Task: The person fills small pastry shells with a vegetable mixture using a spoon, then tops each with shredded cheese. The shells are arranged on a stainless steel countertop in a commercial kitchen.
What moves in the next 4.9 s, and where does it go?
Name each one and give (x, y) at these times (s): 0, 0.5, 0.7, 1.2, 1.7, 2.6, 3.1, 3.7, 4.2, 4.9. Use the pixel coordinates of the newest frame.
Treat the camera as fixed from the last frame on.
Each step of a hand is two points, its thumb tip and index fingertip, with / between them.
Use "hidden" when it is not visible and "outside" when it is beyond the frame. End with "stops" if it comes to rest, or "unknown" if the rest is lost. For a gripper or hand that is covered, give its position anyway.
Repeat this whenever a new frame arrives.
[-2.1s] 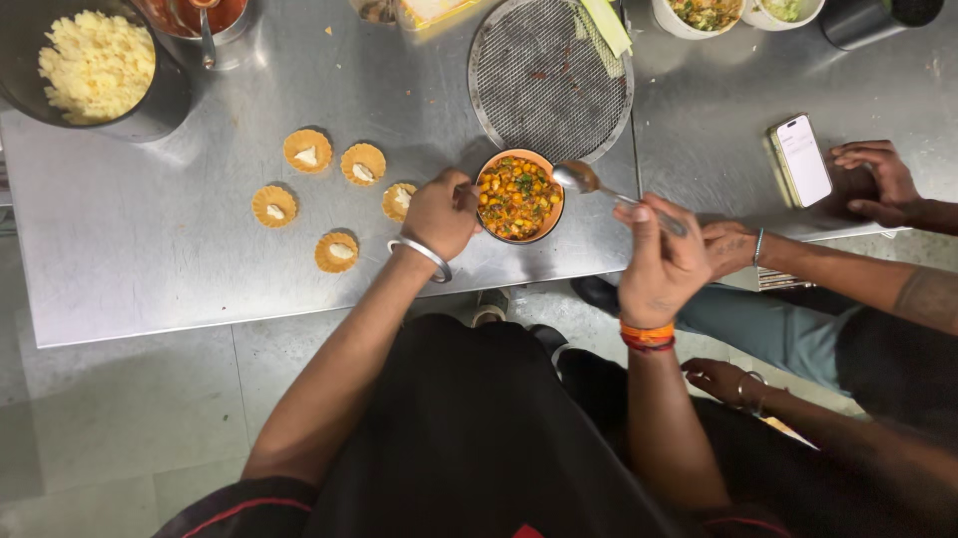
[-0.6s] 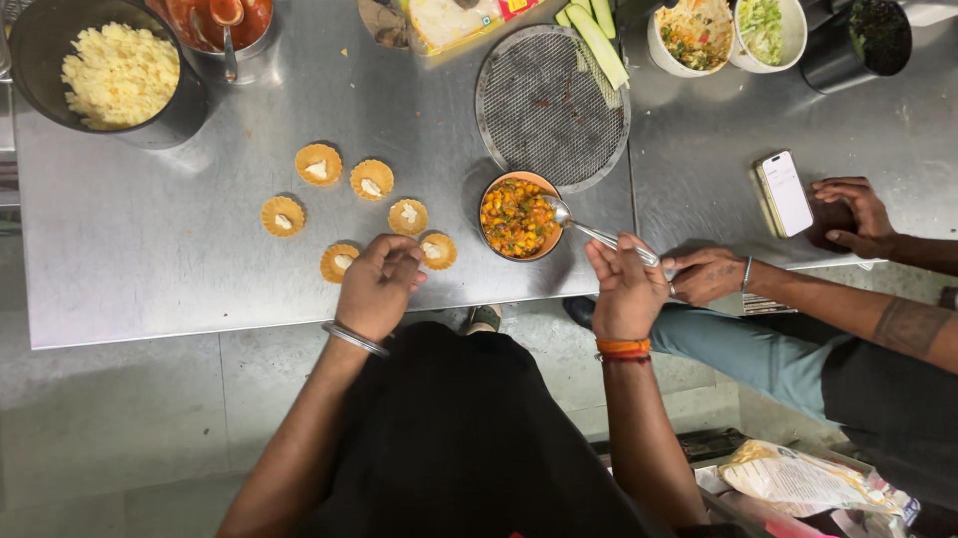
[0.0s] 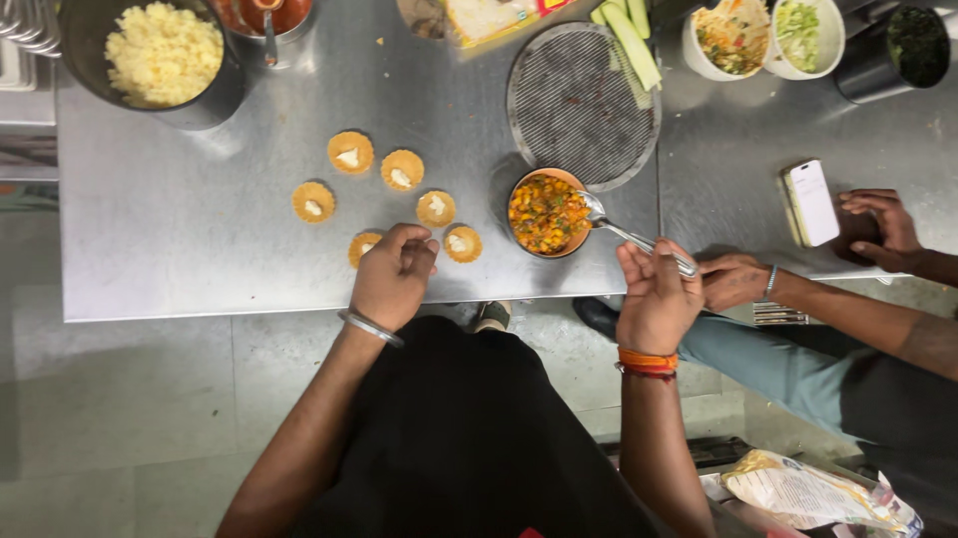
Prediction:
metal spoon: (632, 236) (534, 250) (526, 253) (514, 264) (513, 270) (547, 277) (540, 274) (536, 261) (540, 265) (514, 271)
left hand: (432, 248)/(428, 236) (424, 258)/(419, 247) (423, 257)/(420, 245) (421, 263)/(417, 252) (418, 268)/(415, 254) (462, 272)/(456, 254) (462, 273)/(464, 244) (462, 275)/(466, 250) (454, 268)/(456, 256) (440, 259)/(441, 250)
right hand: (667, 249)/(665, 242) (563, 265)/(561, 253) (549, 272)/(550, 262) (535, 288)/(534, 281) (531, 294)/(531, 287) (572, 294)/(572, 286) (560, 289)/(561, 281) (556, 275)/(557, 266) (563, 277)/(565, 269) (534, 282)/(534, 275)

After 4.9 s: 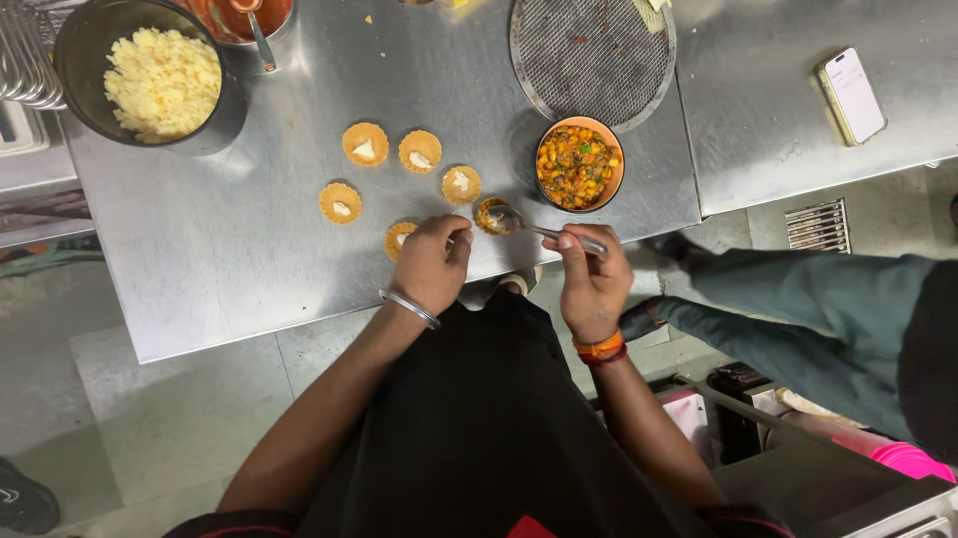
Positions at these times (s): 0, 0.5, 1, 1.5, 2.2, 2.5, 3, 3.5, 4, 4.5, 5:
metal spoon: (545, 232) (647, 197) (618, 204) (644, 199) (640, 189) (551, 181) (525, 192) (522, 197) (527, 201) (528, 179) (549, 181)
left hand: (467, 235)/(466, 225) (482, 221)/(481, 208) (533, 209)/(526, 182) (522, 210)/(517, 188) (432, 197)/(434, 179) (413, 201)/(417, 185) (429, 196)/(425, 185) (456, 200)/(450, 179) (442, 195)/(449, 175) (425, 193)/(424, 180) (415, 203)/(399, 202)
right hand: (567, 239)/(566, 232) (678, 213)/(683, 203) (641, 206)/(637, 201) (678, 208)/(674, 204) (679, 194)/(673, 190) (588, 182)/(583, 173) (539, 200)/(540, 194) (542, 206)/(541, 199) (545, 209)/(545, 203) (553, 182)/(551, 175) (577, 186)/(576, 179)

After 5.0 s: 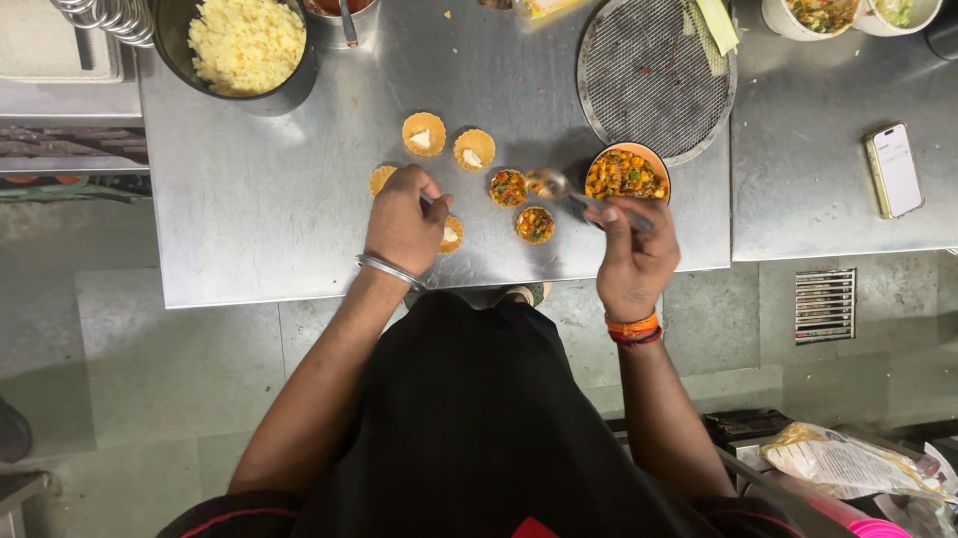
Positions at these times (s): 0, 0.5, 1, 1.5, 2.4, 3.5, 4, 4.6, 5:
metal spoon: (585, 200) (561, 208) (571, 195) (641, 204) (664, 224) (564, 205) (574, 207) (685, 208) (652, 206)
left hand: (448, 199)/(433, 195) (452, 200)/(437, 189) (449, 199)/(438, 192) (485, 203)/(485, 180) (464, 197)/(459, 176) (435, 205)/(425, 184) (443, 210)/(433, 190) (475, 215)/(468, 195) (557, 219)/(543, 194)
right hand: (612, 210)/(612, 203) (584, 217)/(582, 213) (589, 205)/(589, 201) (665, 217)/(663, 213) (701, 230)/(697, 228) (575, 217)/(577, 211) (591, 214)/(592, 210) (708, 221)/(708, 216) (672, 210)/(669, 209)

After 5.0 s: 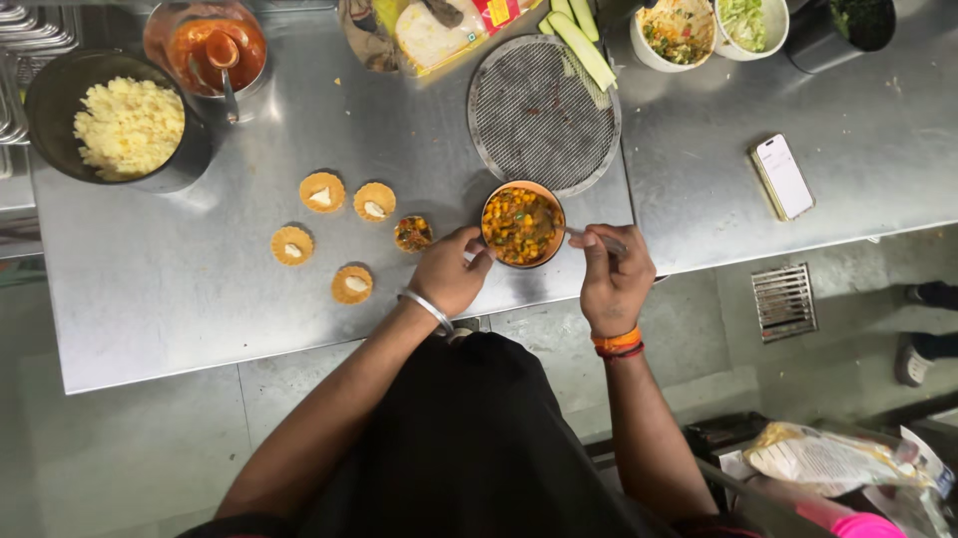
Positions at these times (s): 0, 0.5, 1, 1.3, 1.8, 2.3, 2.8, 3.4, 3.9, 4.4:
metal spoon: (573, 232) (586, 227) (586, 217) (476, 244) (427, 278) (442, 276) (423, 286) (628, 235) (577, 239) (606, 236)
left hand: (493, 253)/(478, 230) (463, 252)/(458, 237) (348, 302)/(326, 285) (378, 308)/(336, 269) (389, 301)/(365, 259) (388, 299)/(367, 263) (382, 301)/(366, 266) (469, 261)/(452, 228) (502, 266)/(486, 232) (442, 264)/(427, 239)
right hand: (592, 234)/(590, 233) (617, 225)/(612, 221) (619, 213)/(616, 209) (513, 240)/(509, 231) (453, 291)/(450, 286) (475, 291)/(470, 284) (453, 295)/(448, 290) (652, 241)/(653, 237) (597, 236)/(597, 234) (641, 237)/(637, 234)

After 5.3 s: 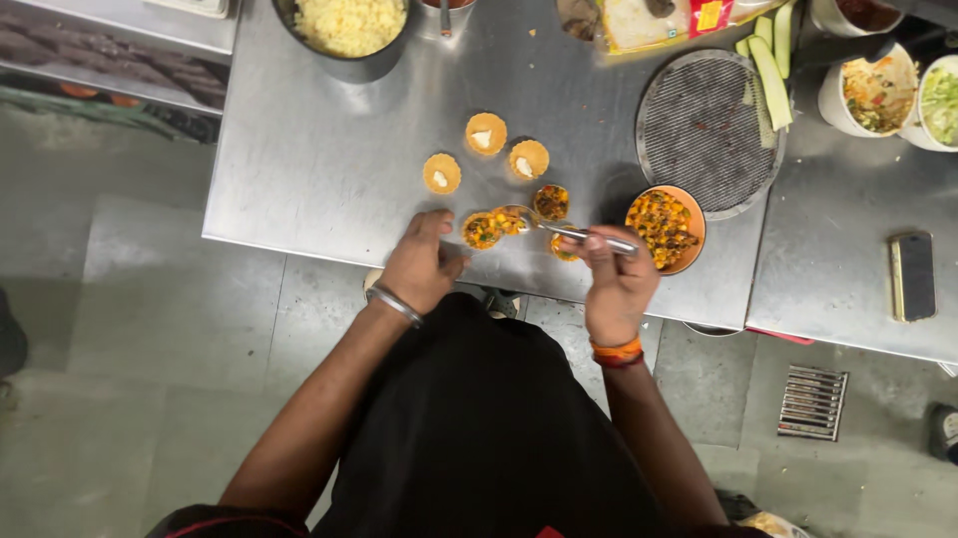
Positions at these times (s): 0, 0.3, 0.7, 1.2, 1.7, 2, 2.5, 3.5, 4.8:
metal spoon: (563, 230) (534, 238) (528, 248) (536, 246) (553, 237) (554, 233) (552, 225) (551, 222) (665, 266)
left hand: (463, 262)/(448, 218) (466, 257)/(456, 214) (463, 255)/(455, 213) (461, 254)/(453, 215) (464, 253)/(460, 213) (466, 250)/(462, 211) (469, 249)/(464, 212) (467, 250)/(466, 211) (576, 243)/(578, 218)
right hand: (593, 240)/(592, 232) (559, 253)/(554, 245) (544, 264)/(543, 258) (556, 268)/(553, 261) (575, 255)/(573, 245) (577, 243)/(573, 234) (574, 234)/(572, 227) (577, 221)/(574, 216) (691, 271)/(687, 268)

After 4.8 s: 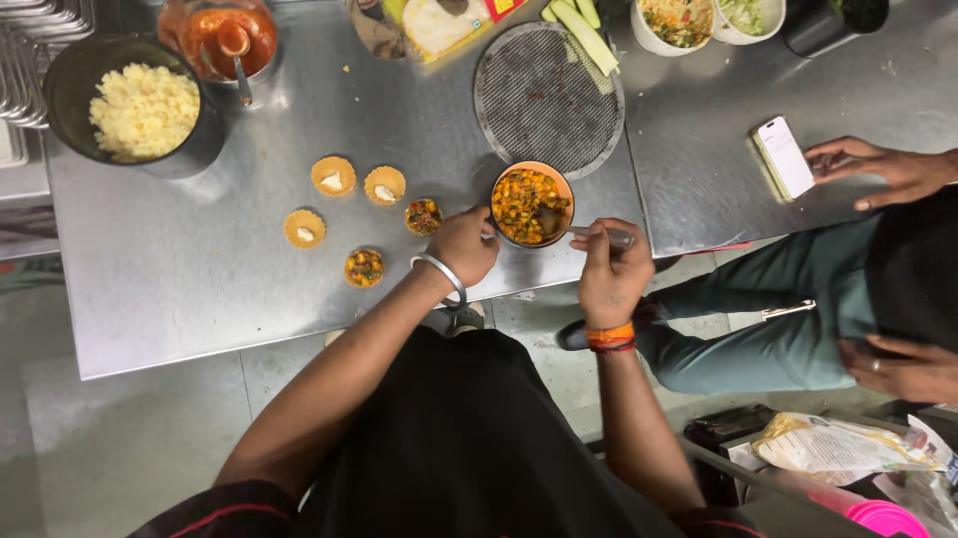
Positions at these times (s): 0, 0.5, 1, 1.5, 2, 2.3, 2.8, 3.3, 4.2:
metal spoon: (579, 230) (604, 226) (571, 196) (445, 186) (458, 188) (537, 178) (571, 225) (601, 232) (464, 170)
left hand: (497, 239)/(490, 215) (488, 239)/(485, 212) (332, 219)/(324, 200) (307, 261)/(294, 241) (306, 259)/(293, 238) (348, 243)/(338, 221) (498, 241)/(489, 216) (483, 243)/(476, 216) (312, 269)/(310, 253)
right hand: (602, 226)/(599, 224) (637, 230)/(634, 228) (609, 191)/(606, 190) (453, 194)/(449, 186) (468, 191)/(466, 187) (577, 185)/(576, 177) (592, 224)/(591, 221) (633, 237)/(630, 235) (482, 169)/(481, 165)

